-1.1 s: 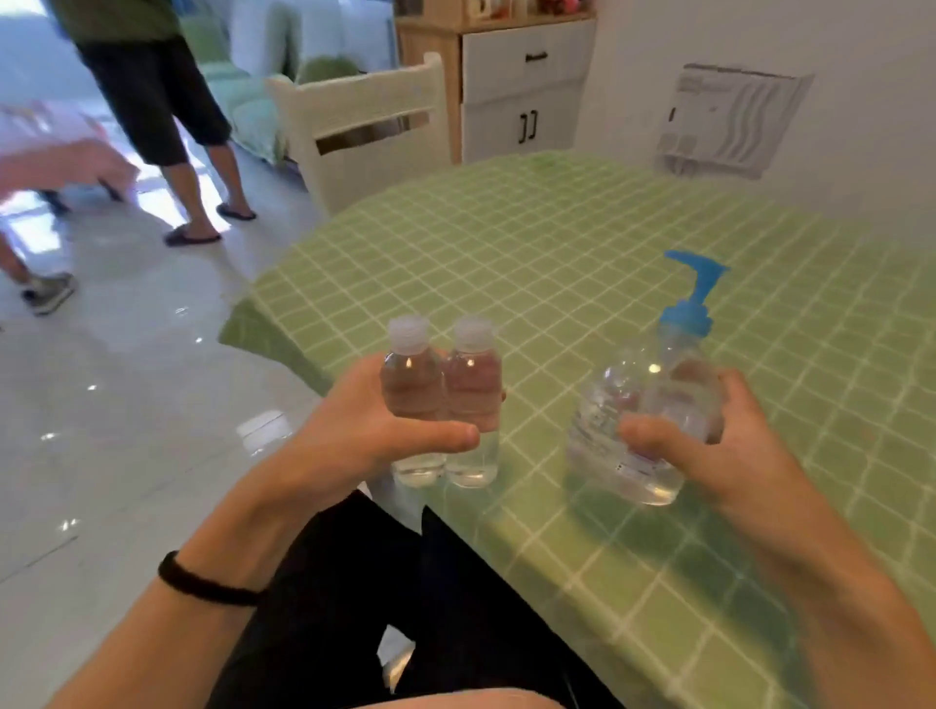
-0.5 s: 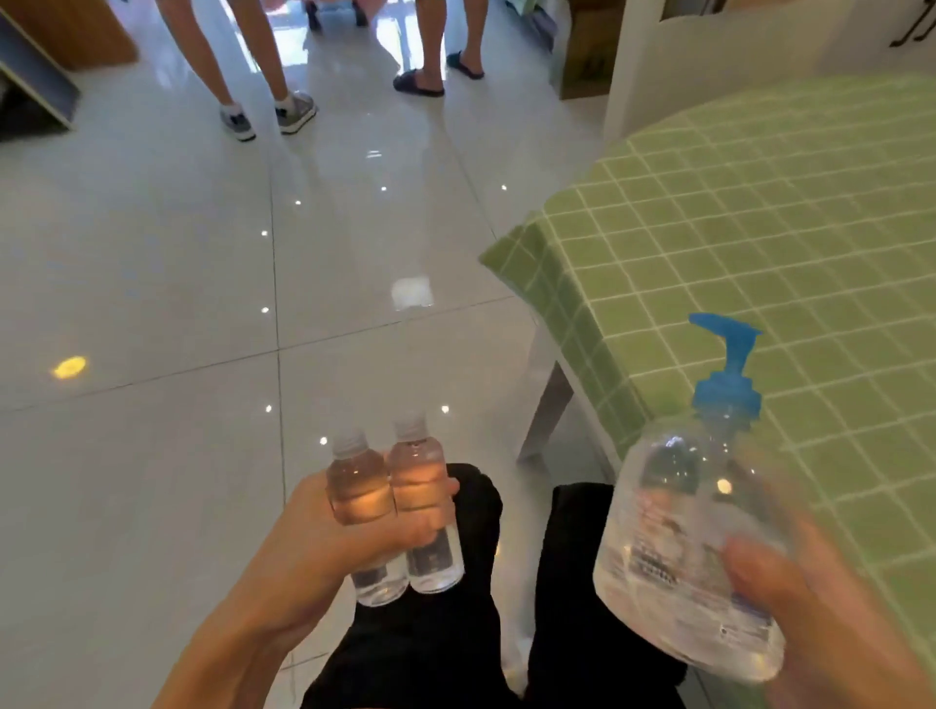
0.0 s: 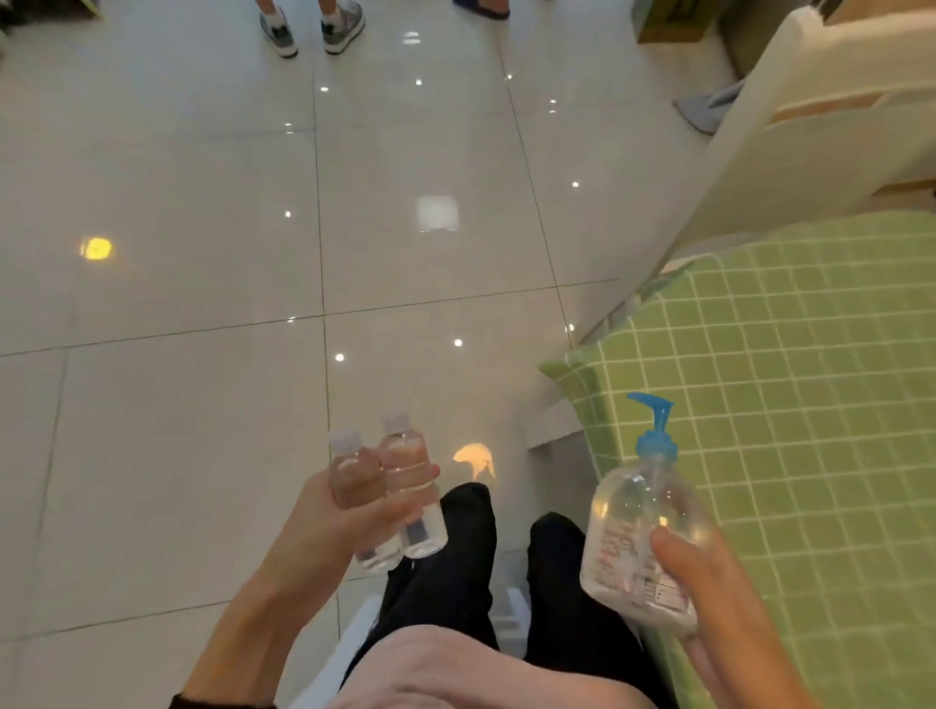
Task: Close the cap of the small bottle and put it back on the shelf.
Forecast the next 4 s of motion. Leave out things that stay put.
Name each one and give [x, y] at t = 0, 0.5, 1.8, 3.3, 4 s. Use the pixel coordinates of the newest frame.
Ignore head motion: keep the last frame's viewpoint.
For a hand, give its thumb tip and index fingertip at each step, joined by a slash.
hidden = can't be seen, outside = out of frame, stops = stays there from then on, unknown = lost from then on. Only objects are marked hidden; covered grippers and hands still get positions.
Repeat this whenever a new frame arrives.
pair of small clear bottles with white caps: [388, 497] [107, 338] outside outside outside
clear sanitizer bottle with blue pump: [643, 537] [559, 271] outside outside outside
left hand: [421, 505]/[420, 469] [142, 328]/[201, 296] outside outside outside
right hand: [653, 560]/[656, 469] [570, 241]/[561, 245] outside outside outside

